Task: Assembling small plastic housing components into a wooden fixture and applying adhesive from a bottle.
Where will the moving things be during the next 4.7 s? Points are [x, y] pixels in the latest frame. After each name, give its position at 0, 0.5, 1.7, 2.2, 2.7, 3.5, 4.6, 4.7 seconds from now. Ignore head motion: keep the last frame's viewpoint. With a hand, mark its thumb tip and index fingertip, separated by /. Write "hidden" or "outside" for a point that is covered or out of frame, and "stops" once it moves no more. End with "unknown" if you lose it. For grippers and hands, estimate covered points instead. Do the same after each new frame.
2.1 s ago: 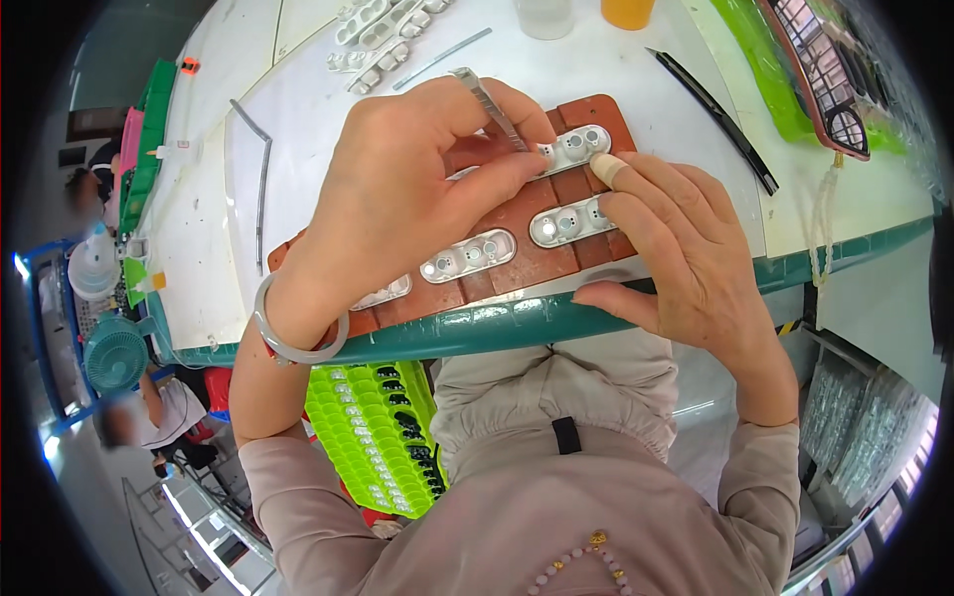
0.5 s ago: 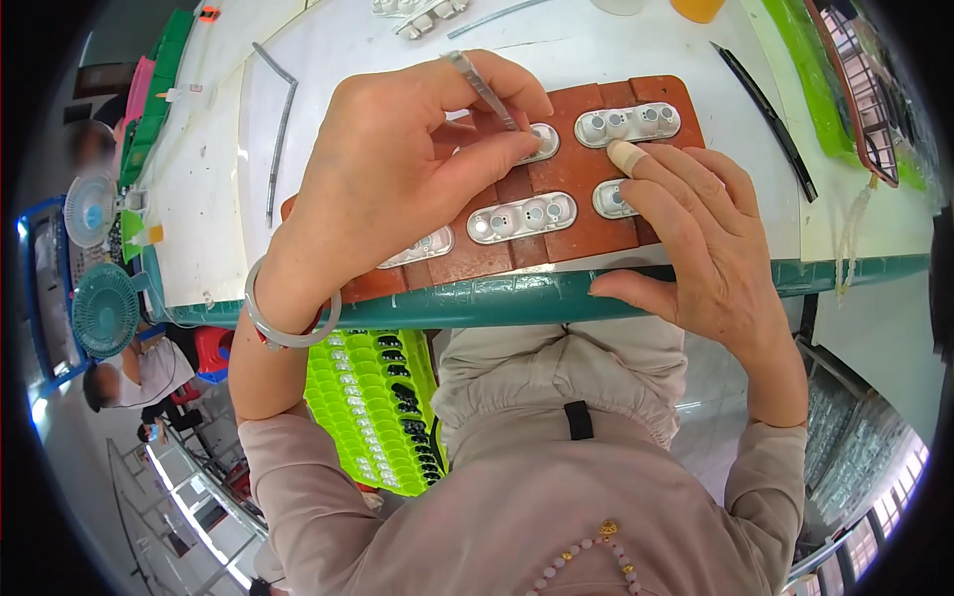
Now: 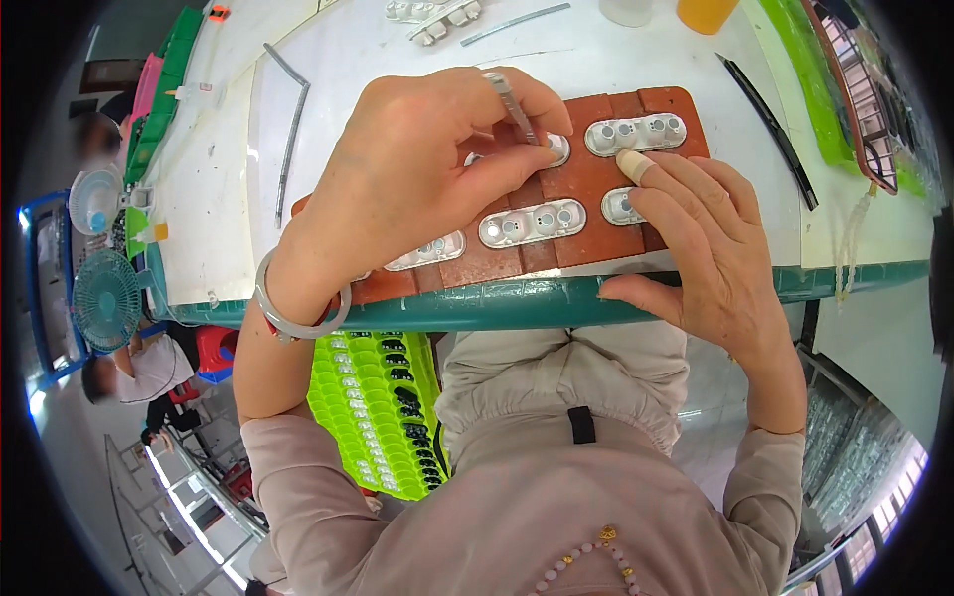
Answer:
thin gray sticker strip: [511, 104] [515, 123] [461, 137] [484, 164] [394, 129] [406, 155] [377, 176] [380, 178]
left hand: [548, 155]/[539, 139] [537, 157]/[539, 142] [473, 169]/[475, 147] [477, 178]/[495, 165] [431, 160]/[435, 141] [419, 182]/[424, 166] [382, 198]/[383, 187] [382, 199]/[384, 187]
right hand: [618, 279]/[641, 201] [619, 283]/[646, 200] [565, 298]/[586, 228] [565, 297]/[588, 227] [525, 313]/[534, 231] [521, 301]/[535, 224] [466, 315]/[477, 238] [470, 317]/[472, 234]

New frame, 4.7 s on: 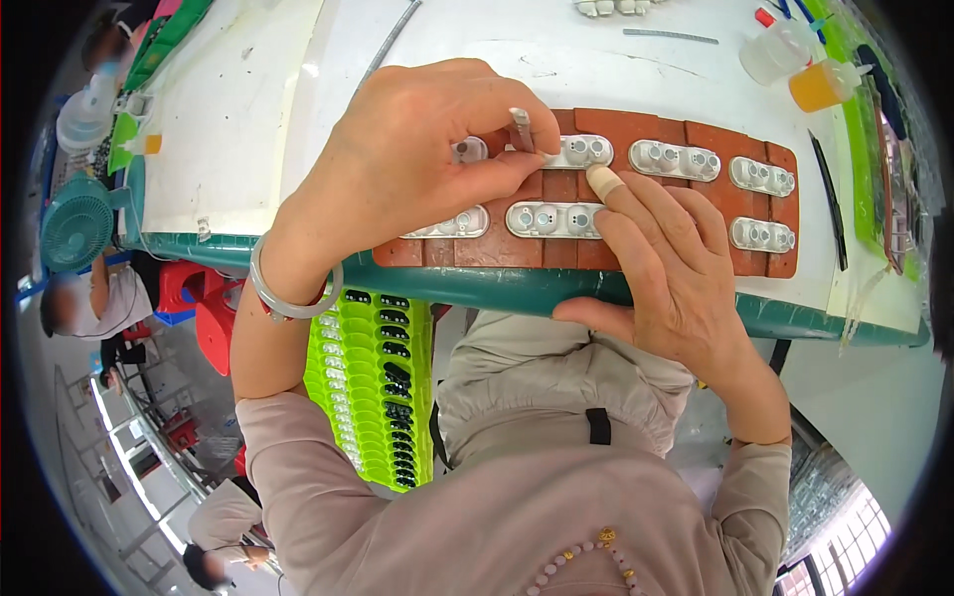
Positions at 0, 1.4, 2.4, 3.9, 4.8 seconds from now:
thin gray sticker strip: [522, 130] [409, 144] [384, 140] [276, 139] [762, 219]
left hand: [513, 153]/[526, 141] [439, 166]/[449, 142] [398, 168]/[402, 150] [293, 140]/[277, 112] [760, 238]/[775, 218]
right hand: [567, 306]/[607, 222] [516, 319]/[537, 216] [482, 309]/[497, 214] [442, 306]/[447, 228] [724, 317]/[758, 287]

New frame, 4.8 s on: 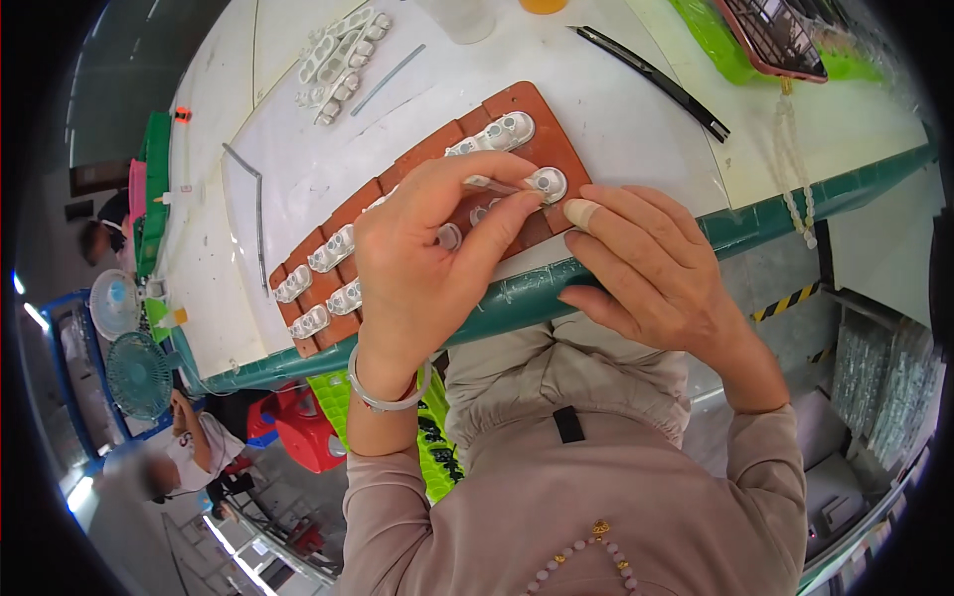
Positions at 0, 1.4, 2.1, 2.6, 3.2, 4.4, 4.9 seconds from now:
thin gray sticker strip: [504, 185] [467, 222] [375, 260] [454, 245] [374, 279] [334, 295] [359, 297]
left hand: [523, 201]/[520, 171] [481, 230]/[478, 205] [402, 261]/[384, 241] [441, 257]/[445, 229] [388, 279]/[377, 262] [357, 294]/[343, 283] [365, 296]/[362, 280]
right hand: [583, 285]/[584, 241] [566, 301]/[578, 261] [520, 323]/[542, 291] [519, 319]/[549, 289] [477, 332]/[504, 304] [457, 336]/[465, 314] [460, 335]/[474, 316]

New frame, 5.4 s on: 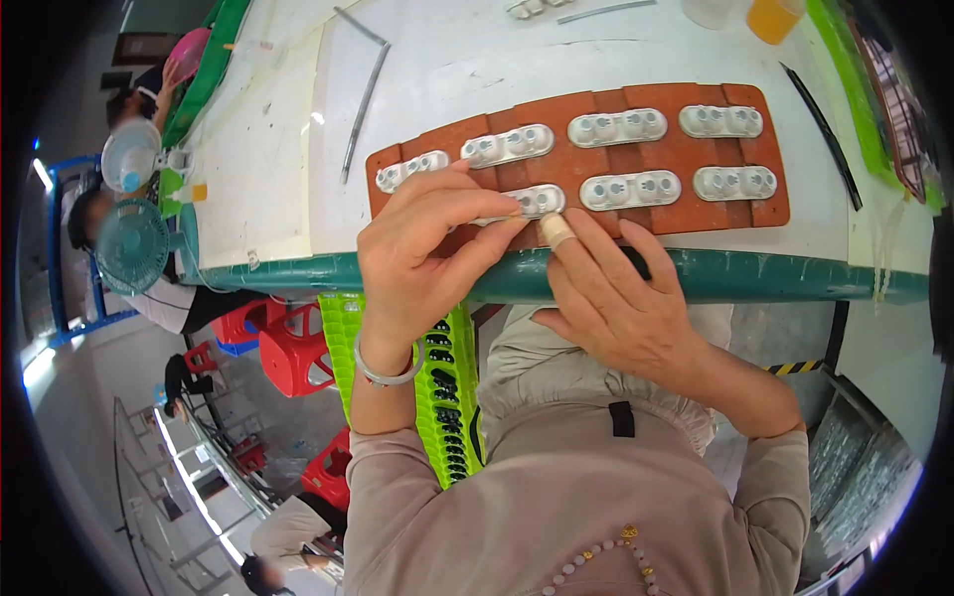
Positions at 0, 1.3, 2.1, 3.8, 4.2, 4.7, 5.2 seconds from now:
thin gray sticker strip: [501, 218] [482, 224] [458, 225] hidden hidden hidden hidden
left hand: [509, 220]/[505, 202] [482, 230]/[489, 208] [471, 229]/[469, 208] [428, 246]/[422, 232] [430, 255]/[432, 241] [434, 270]/[435, 247] [437, 277]/[433, 263]
right hand: [556, 304]/[567, 281] [549, 305]/[571, 277] [524, 316]/[535, 284] [486, 329]/[496, 287] [483, 318]/[486, 288] [489, 311]/[482, 289] [494, 314]/[487, 292]

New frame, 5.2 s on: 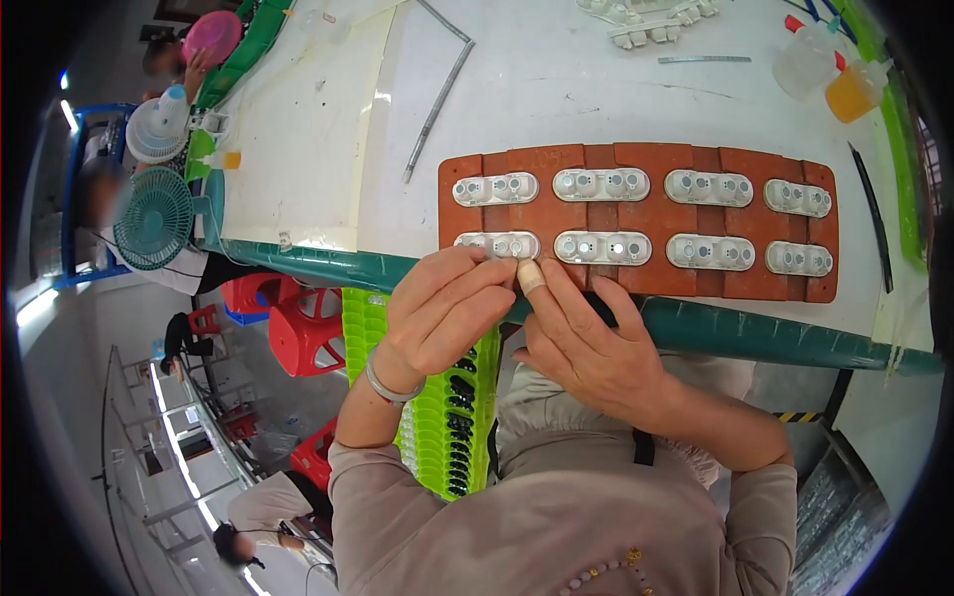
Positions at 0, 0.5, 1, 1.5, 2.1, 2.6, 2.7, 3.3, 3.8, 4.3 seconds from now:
left hand: [497, 296]/[499, 284] [497, 294]/[509, 270] [497, 287]/[499, 284] [465, 276]/[456, 261] [456, 272]/[468, 259] [456, 276]/[476, 254] [461, 271]/[474, 252] [465, 272]/[466, 254] [468, 268]/[463, 257] [391, 215]/[387, 201]
right hand: [547, 341]/[544, 319] [553, 334]/[550, 316] [545, 336]/[543, 315] [549, 341]/[556, 313] [549, 336]/[560, 328] [559, 333]/[563, 325] [560, 336]/[562, 326] [535, 330]/[531, 318] [534, 335]/[526, 319] [510, 338]/[520, 312]

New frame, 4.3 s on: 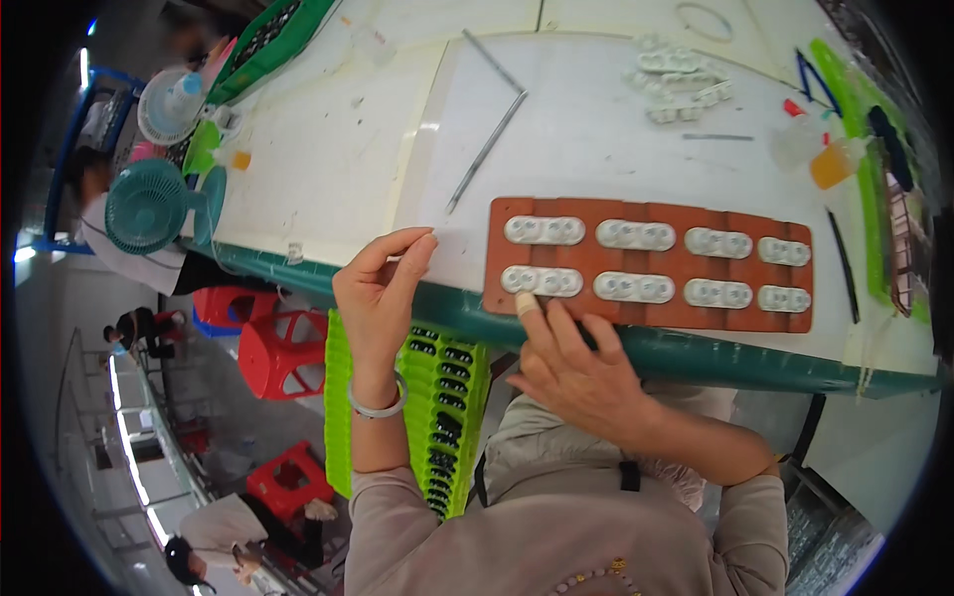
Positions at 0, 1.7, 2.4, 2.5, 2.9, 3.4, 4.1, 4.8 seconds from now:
amber glue squeeze bottle: [836, 162] [854, 318] [664, 254] [626, 248] [619, 244] [614, 244] [622, 249] [622, 261]
left hand: [425, 246]/[422, 232] [535, 326]/[491, 171] [549, 335]/[463, 177] [510, 299]/[435, 185] [488, 255]/[469, 217] [495, 256]/[475, 221] [497, 257]/[479, 224] [495, 260]/[481, 228]
right hand: [523, 374]/[538, 348] [893, 322]/[857, 261] [676, 281]/[708, 196] [632, 292]/[681, 200] [610, 277]/[653, 207] [604, 275]/[649, 211] [609, 281]/[658, 216] [607, 305]/[663, 228]

